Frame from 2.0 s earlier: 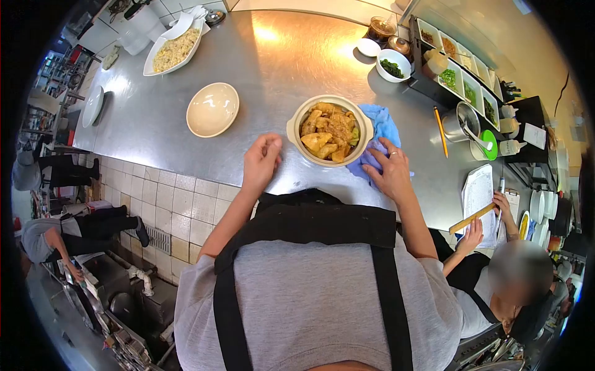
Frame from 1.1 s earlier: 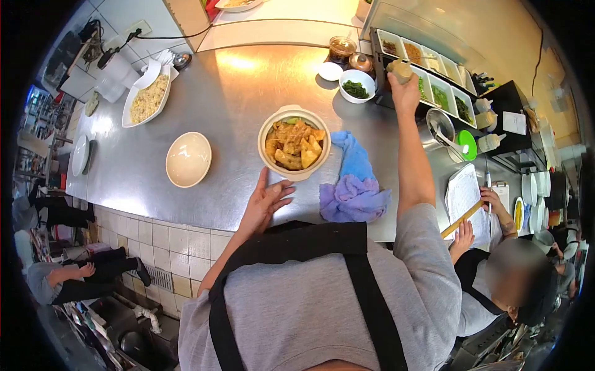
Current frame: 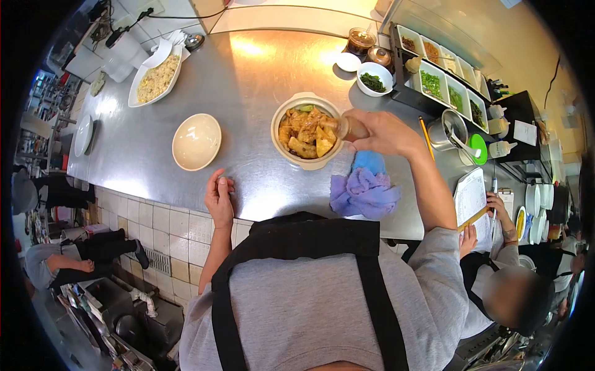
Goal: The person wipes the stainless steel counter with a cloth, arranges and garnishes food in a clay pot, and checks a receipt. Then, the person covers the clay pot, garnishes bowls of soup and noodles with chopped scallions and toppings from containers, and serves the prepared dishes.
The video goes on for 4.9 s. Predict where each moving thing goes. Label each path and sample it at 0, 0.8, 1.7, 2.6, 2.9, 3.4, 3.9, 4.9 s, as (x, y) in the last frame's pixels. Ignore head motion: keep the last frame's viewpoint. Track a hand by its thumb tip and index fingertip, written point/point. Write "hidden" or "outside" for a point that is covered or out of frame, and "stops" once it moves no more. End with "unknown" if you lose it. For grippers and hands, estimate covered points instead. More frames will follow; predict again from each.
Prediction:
sauce squeeze bottle: (351, 129) (421, 62) (415, 73) stops
small chili sauce jar: (360, 42) (360, 42) (274, 78) (250, 115) stops
clear jar lid: (362, 36) (362, 36) (272, 72) (248, 107) (224, 109) (218, 123) (222, 126) (224, 126)
small condiment spoon: hidden hidden hidden (257, 98) (250, 109) (247, 102) (244, 108) (257, 103)
left hand: (223, 179)/(223, 171) (229, 178)/(231, 172) (240, 157)/(237, 151) (240, 108)/(241, 100) (212, 110)/(215, 105) (206, 129)/(210, 122) (210, 133)/(213, 126) (213, 133)/(216, 125)
right hand: (353, 145)/(349, 120) (406, 42)/(416, 36) (272, 73)/(281, 68) (267, 92)/(272, 93) (261, 113)/(268, 110) (258, 93)/(264, 92) (259, 108)/(266, 104) (264, 96)/(271, 98)

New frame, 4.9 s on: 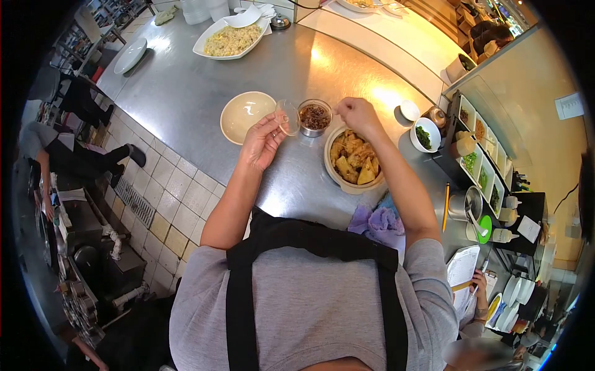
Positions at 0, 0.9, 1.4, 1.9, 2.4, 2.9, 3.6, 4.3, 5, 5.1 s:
small condiment spoon: (331, 112) (323, 115) (323, 111) (319, 115) (319, 111) (322, 110) (326, 114) (337, 111) (377, 150) (376, 154)
right hand: (336, 108)/(340, 113) (329, 121)/(328, 118) (332, 122)/(338, 121) (325, 117)/(328, 116) (324, 113)/(330, 112) (333, 112)/(335, 109) (332, 111)/(337, 112) (351, 106)/(351, 112) (393, 148)/(391, 152) (392, 159)/(391, 159)

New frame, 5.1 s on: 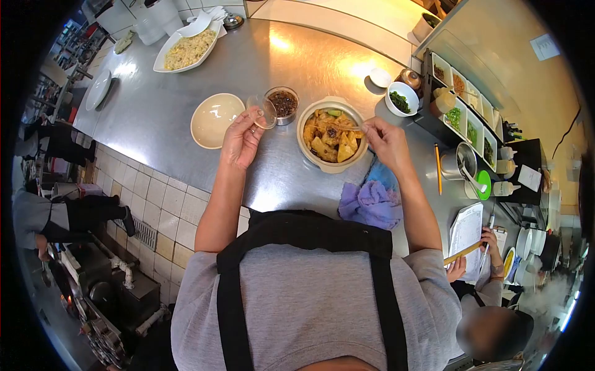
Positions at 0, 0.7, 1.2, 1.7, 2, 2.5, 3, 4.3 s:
small chili sauce jar: (281, 106) (281, 106) (281, 106) (284, 108) (297, 90) (373, 57) (381, 56) (381, 56)
clear jar lid: (261, 111) (263, 97) (283, 99) (286, 100) (300, 82) (378, 52) stops
small condiment spoon: (349, 128) (314, 98) (302, 91) (302, 92) (313, 74) (389, 47) hidden hidden
blue and purple cloth: (371, 196) (371, 196) (371, 196) (371, 196) (371, 196) (372, 186) (380, 168) hidden
left hand: (250, 113)/(255, 108) (252, 98)/(256, 94) (277, 98)/(279, 93) (283, 99)/(286, 98) (297, 83)/(301, 81) (378, 47)/(379, 46) (385, 204)/(389, 188) (125, 123)/(130, 122)
right hand: (366, 129)/(366, 129) (335, 99)/(334, 100) (309, 82)/(311, 87) (395, 115)/(391, 114) (418, 157)/(416, 153) (379, 189)/(382, 182) (406, 184)/(407, 179) outside

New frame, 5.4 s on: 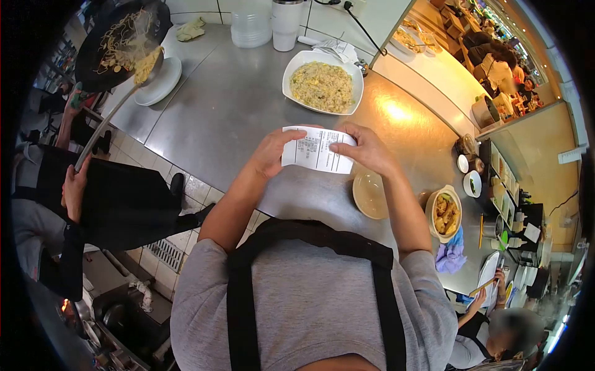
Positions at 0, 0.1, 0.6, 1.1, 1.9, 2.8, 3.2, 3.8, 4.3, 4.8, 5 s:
paper receipt: (319, 149) (321, 150) (324, 151) (333, 164) (333, 155) (325, 159) stops
left hand: (305, 133)/(321, 131) (304, 136)/(318, 136) (299, 136)/(303, 130) (314, 177)/(319, 169) (324, 158)/(337, 143) (316, 152)/(328, 136) (314, 146)/(325, 134) (313, 141)/(324, 134) (313, 138)/(325, 134) (311, 136)/(326, 134) (308, 136)/(322, 133)
right hand: (334, 146)/(335, 136) (341, 146)/(342, 141) (344, 166)/(344, 161) (366, 154)/(362, 150) (347, 161)/(349, 146) (332, 175)/(331, 167) (330, 178)/(329, 168) (329, 178)/(328, 169) (330, 178)/(328, 170) (329, 178)/(327, 170) (334, 173)/(332, 166)

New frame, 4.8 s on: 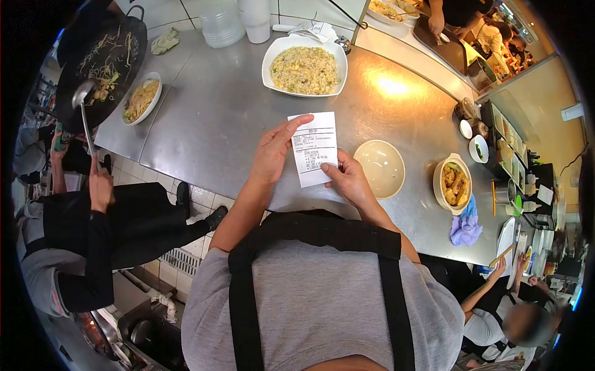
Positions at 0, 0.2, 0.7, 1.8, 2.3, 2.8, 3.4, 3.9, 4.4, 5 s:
paper receipt: (314, 149) (315, 144) outside hidden hidden hidden hidden hidden hidden hidden
blue and purple cloth: (465, 224) (465, 224) (465, 224) (465, 224) (465, 224) (472, 215) (480, 234) (481, 232) (485, 233) (486, 230)
wooden clothespin: hidden hidden hidden (425, 104) (425, 104) (425, 104) (425, 104) (451, 133) (482, 189) (482, 189)
left hand: (293, 124)/(310, 119) (290, 125)/(306, 119) (232, 148)/(233, 144) (234, 149)/(237, 148) (268, 156)/(275, 157) (413, 234)/(412, 231) (436, 139)/(439, 129) (452, 135)/(452, 133) (497, 203)/(499, 195) (430, 300)/(435, 298)
right hand: (323, 165)/(319, 156) (328, 159)/(325, 151) outside (341, 29)/(328, 24) (446, 242)/(445, 240) (471, 211)/(477, 203) (484, 230)/(489, 227) (485, 229)/(490, 226) (488, 230)/(494, 224) (400, 318)/(399, 312)

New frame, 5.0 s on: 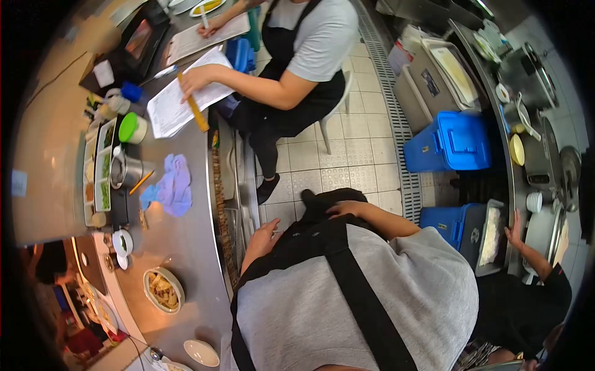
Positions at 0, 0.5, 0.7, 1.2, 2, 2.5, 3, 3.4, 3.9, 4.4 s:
left hand: (280, 235)/(277, 219) (363, 158)/(360, 148) (398, 124)/(394, 116) (386, 41)/(382, 38) outside outside outside outside outside outside
right hand: (329, 221)/(326, 212) (412, 188)/(410, 187) (424, 135)/(420, 133) (412, 65)/(409, 65) outside outside outside outside outside outside

